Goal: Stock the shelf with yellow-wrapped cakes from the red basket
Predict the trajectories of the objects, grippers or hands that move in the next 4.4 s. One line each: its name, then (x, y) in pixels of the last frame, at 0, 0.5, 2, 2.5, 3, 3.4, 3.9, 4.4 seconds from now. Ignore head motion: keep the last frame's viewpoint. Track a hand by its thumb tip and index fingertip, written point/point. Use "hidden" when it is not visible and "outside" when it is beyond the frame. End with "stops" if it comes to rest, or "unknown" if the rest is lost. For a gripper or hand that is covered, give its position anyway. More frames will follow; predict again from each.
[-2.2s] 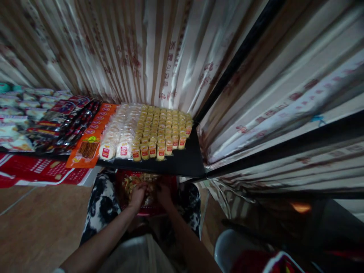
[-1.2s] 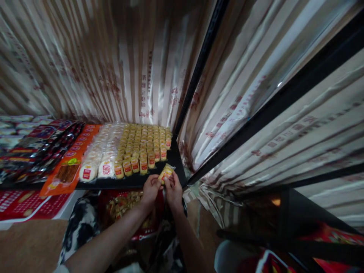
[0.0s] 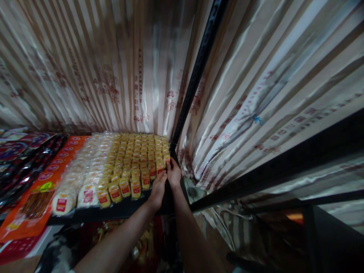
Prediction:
yellow-wrapped cake with red label: hidden hidden hidden hidden hidden hidden (142, 233) (153, 217)
right hand: (169, 162)/(169, 157) (166, 161)/(167, 158) (125, 239)/(120, 241) (125, 253)/(120, 245) (119, 243)/(119, 234) (127, 239)/(131, 226) (149, 228)/(148, 218) (157, 220)/(160, 206)

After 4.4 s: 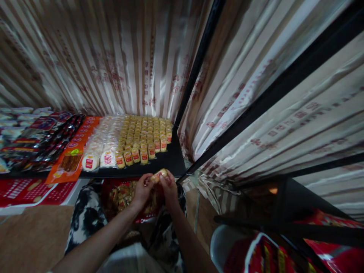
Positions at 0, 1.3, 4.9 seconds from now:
yellow-wrapped cake with red label: (159, 176) (173, 141) (170, 140)
left hand: (153, 180)/(153, 175) (173, 151)/(173, 146) (120, 193)/(122, 188)
right hand: (161, 176)/(163, 170) (175, 142)/(175, 140) (134, 195)/(131, 195)

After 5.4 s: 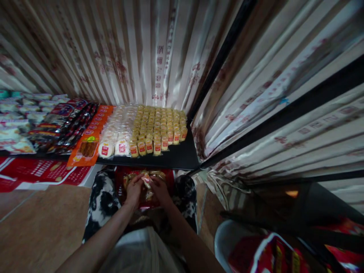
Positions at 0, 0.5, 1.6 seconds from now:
yellow-wrapped cake with red label: (147, 180) (158, 175) (188, 143)
right hand: (148, 181)/(148, 178) (161, 178)/(160, 173) (188, 145)/(189, 140)

